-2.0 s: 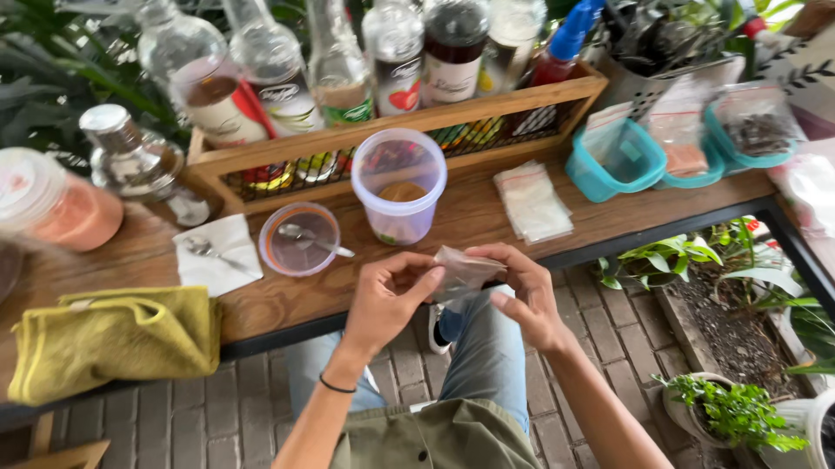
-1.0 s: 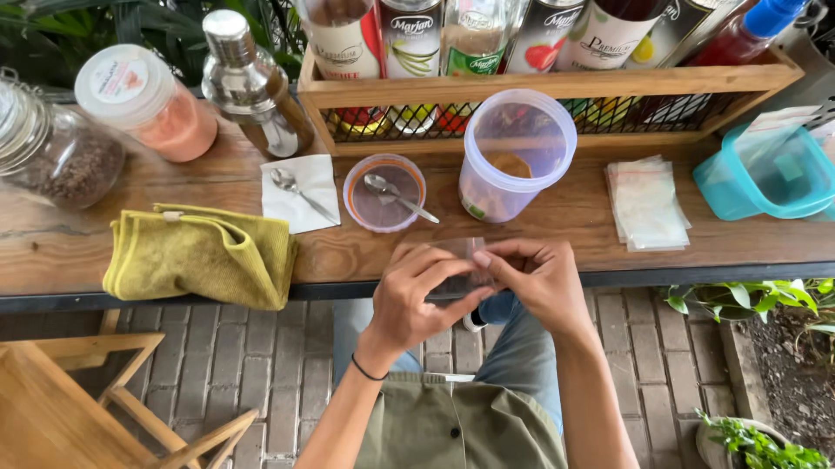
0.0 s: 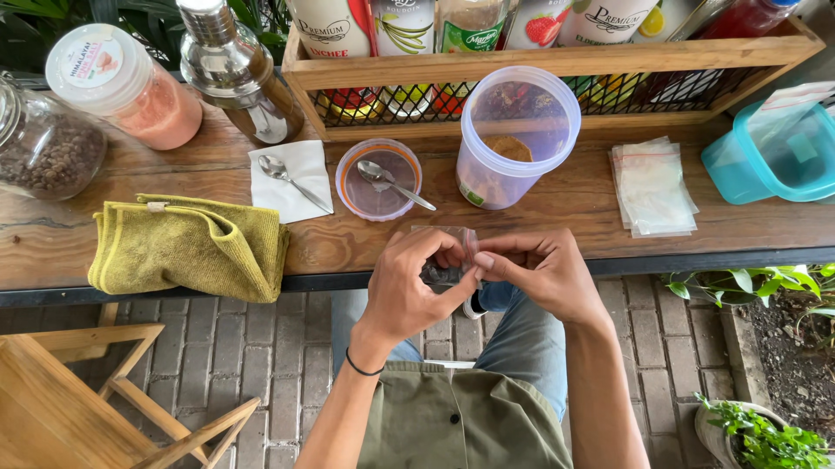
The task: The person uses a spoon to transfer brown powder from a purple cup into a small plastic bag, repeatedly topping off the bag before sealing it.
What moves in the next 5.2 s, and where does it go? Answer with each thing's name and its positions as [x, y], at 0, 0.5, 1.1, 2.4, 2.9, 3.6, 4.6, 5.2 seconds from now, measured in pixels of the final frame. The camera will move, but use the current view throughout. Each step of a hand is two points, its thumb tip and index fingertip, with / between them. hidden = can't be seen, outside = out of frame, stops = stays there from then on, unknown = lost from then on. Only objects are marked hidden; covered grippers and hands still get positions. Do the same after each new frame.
small clear zip bag: [447, 255] [453, 259] [456, 263] [444, 264] [353, 255] [351, 258] [360, 257] [365, 259]
metal spoon: [393, 184] [393, 184] [393, 184] [393, 184] [393, 184] [385, 182] [560, 88] [517, 125]
left hand: [484, 270]/[461, 264] [483, 254]/[463, 261] [483, 278]/[472, 237] [469, 276]/[452, 229] [384, 260]/[350, 221] [383, 266]/[347, 226] [385, 265]/[353, 223] [390, 266]/[358, 226]
right hand: [477, 257]/[469, 242] [477, 261]/[472, 250] [481, 255]/[479, 249] [486, 244]/[480, 226] [435, 217]/[441, 208] [415, 199]/[417, 207] [597, 70]/[626, 50] [530, 107]/[513, 110]

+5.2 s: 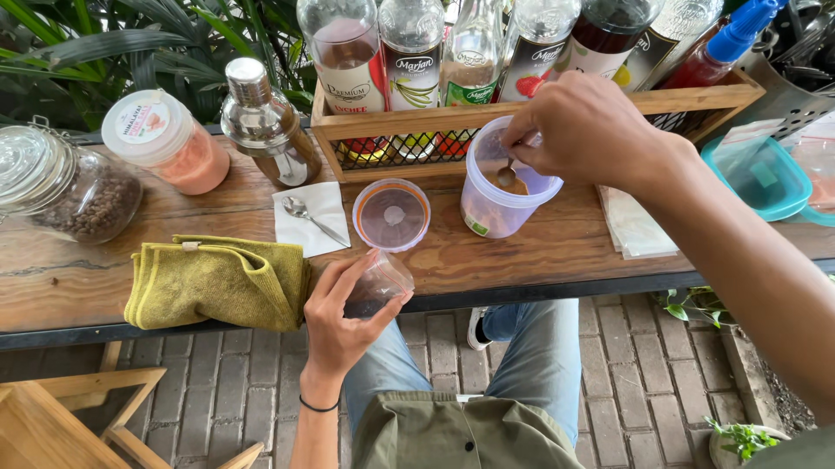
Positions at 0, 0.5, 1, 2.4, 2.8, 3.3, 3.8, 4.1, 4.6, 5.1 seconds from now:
small clear zip bag: [381, 285] [380, 286] [380, 285] [480, 170] [519, 148] [542, 141] [549, 141] [545, 144] [532, 149] [433, 193]
metal spoon: [511, 163] [511, 169] hidden [582, 103] [587, 102] [562, 118] [559, 122] [553, 131] [564, 128] [541, 128]
left hand: [404, 291]/[375, 255] [404, 290]/[374, 255] [401, 292]/[374, 256] [513, 193]/[483, 135] [551, 175]/[524, 113] [570, 167]/[549, 98] [578, 166]/[562, 97] [579, 167]/[563, 97] [566, 177]/[560, 97] [470, 206]/[434, 145]
right hand: [522, 147]/[507, 151] [512, 170]/[498, 176] [512, 173]/[497, 180] [633, 66]/[637, 60] [638, 63]/[643, 59] [589, 104]/[597, 87] [604, 98]/[612, 83] [585, 125]/[598, 101] [617, 112]/[631, 87] [583, 103]/[593, 79]

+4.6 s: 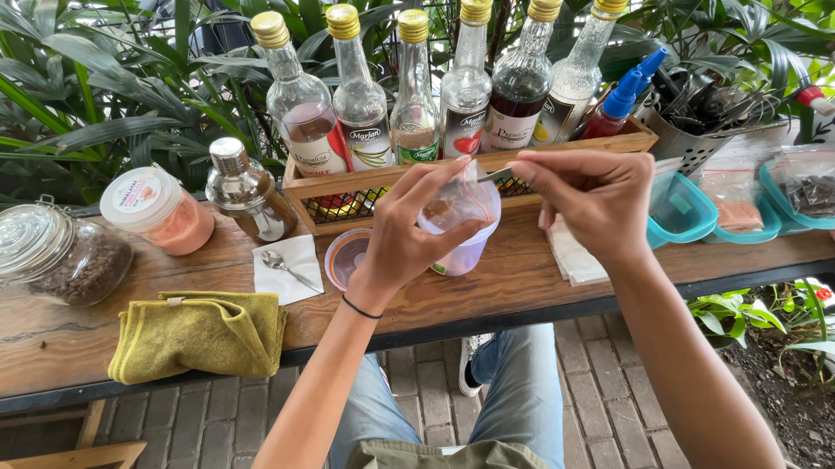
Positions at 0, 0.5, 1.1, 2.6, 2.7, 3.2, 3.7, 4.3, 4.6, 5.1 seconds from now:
small clear zip bag: [458, 199] [384, 240] [402, 283] [398, 284] [399, 284] [402, 282] [402, 240] [448, 205] [458, 200] [476, 185]
metal spoon: [480, 181] [466, 182] [457, 208] hidden hidden [456, 207] [487, 170] [493, 167] [486, 172] [477, 173]
left hand: [489, 220]/[471, 158] [416, 249]/[381, 201] [426, 295]/[402, 255] [421, 293]/[400, 254] [420, 294]/[399, 256] [425, 292]/[402, 253] [428, 251]/[407, 210] [475, 227]/[448, 178] [486, 217]/[463, 166] [505, 205]/[475, 161]
right hand: [517, 167]/[525, 148] [495, 161]/[499, 143] [450, 201]/[443, 199] [444, 215]/[431, 216] [447, 213]/[435, 214] [469, 182]/[464, 172] [512, 131]/[515, 137] [518, 128]/[522, 136] [509, 136]/[512, 145] [498, 157]/[502, 148]

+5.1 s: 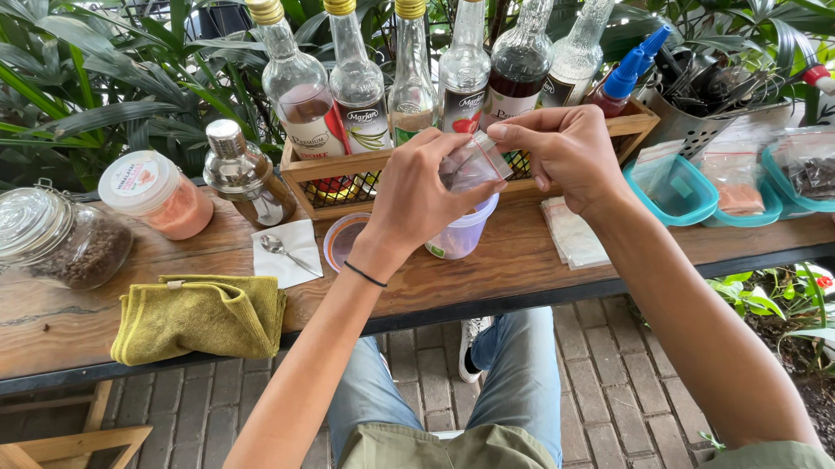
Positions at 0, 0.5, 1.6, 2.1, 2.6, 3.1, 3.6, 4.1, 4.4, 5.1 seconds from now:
small clear zip bag: [474, 164] [468, 169] [423, 184] [385, 236] [396, 284] [403, 288] [402, 288] [401, 286] [395, 280] [414, 207]
metal spoon: [475, 152] [471, 165] [478, 141] [464, 167] [447, 202] [448, 199] [448, 195] [449, 192] [457, 185] [488, 143]
left hand: [502, 184]/[472, 140] [503, 192]/[482, 147] [458, 201]/[433, 146] [417, 251]/[391, 205] [419, 292]/[399, 260] [418, 296]/[402, 267] [417, 298]/[402, 267] [415, 297]/[401, 268] [419, 290]/[397, 260] [444, 224]/[411, 181]
right hand: [496, 136]/[500, 127] [497, 150]/[502, 138] [523, 114]/[528, 103] [486, 135]/[490, 123] [445, 191]/[440, 185] [438, 200]/[432, 197] [438, 203]/[427, 202] [455, 166]/[449, 158] [473, 153]/[470, 144] [515, 101]/[522, 109]

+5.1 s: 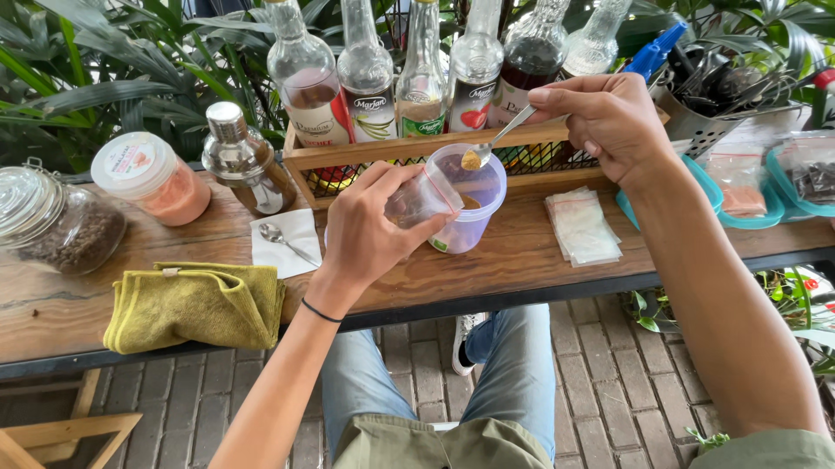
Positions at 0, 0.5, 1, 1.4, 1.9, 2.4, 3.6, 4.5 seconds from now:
small clear zip bag: [423, 198] [449, 180] [461, 174] [471, 165] [472, 163] [473, 166] [435, 189] [393, 264]
metal spoon: [500, 135] [501, 138] [491, 144] [481, 151] [481, 154] [482, 162] [498, 144] [465, 183]
left hand: [453, 217]/[421, 172] [476, 201]/[444, 156] [492, 192]/[463, 144] [489, 188]/[467, 138] [493, 187]/[469, 138] [497, 187]/[473, 136] [465, 206]/[439, 157] [424, 284]/[403, 240]
right hand: [530, 92]/[536, 101] [527, 95]/[532, 107] [511, 110]/[512, 118] [503, 129]/[508, 123] [505, 136]/[513, 121] [507, 145]/[512, 127] [548, 116]/[555, 102] [485, 164]/[474, 151]

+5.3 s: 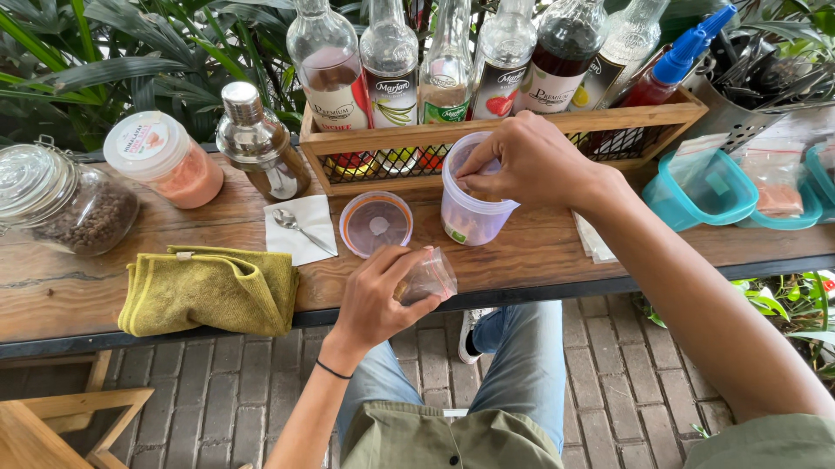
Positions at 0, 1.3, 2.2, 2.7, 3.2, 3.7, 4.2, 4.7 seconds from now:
small clear zip bag: [425, 278] [420, 254] [485, 172] [489, 164] [490, 160] [493, 161] [486, 166] [447, 177]
metal spoon: hidden [488, 170] [555, 112] [540, 121] [517, 143] [508, 165] [526, 136] [537, 105]
left hand: [436, 290]/[428, 254] [442, 265]/[420, 229] [510, 198]/[477, 149] [518, 187]/[491, 136] [526, 184]/[492, 128] [525, 185]/[498, 131] [515, 188]/[498, 146] [478, 193]/[449, 151]
right hand: [465, 183]/[458, 177] [500, 149]/[495, 136] [598, 62]/[600, 72] [574, 77]/[571, 85] [538, 111]/[540, 117] [538, 149]/[535, 136] [557, 107]/[554, 102] [596, 59]/[595, 62]

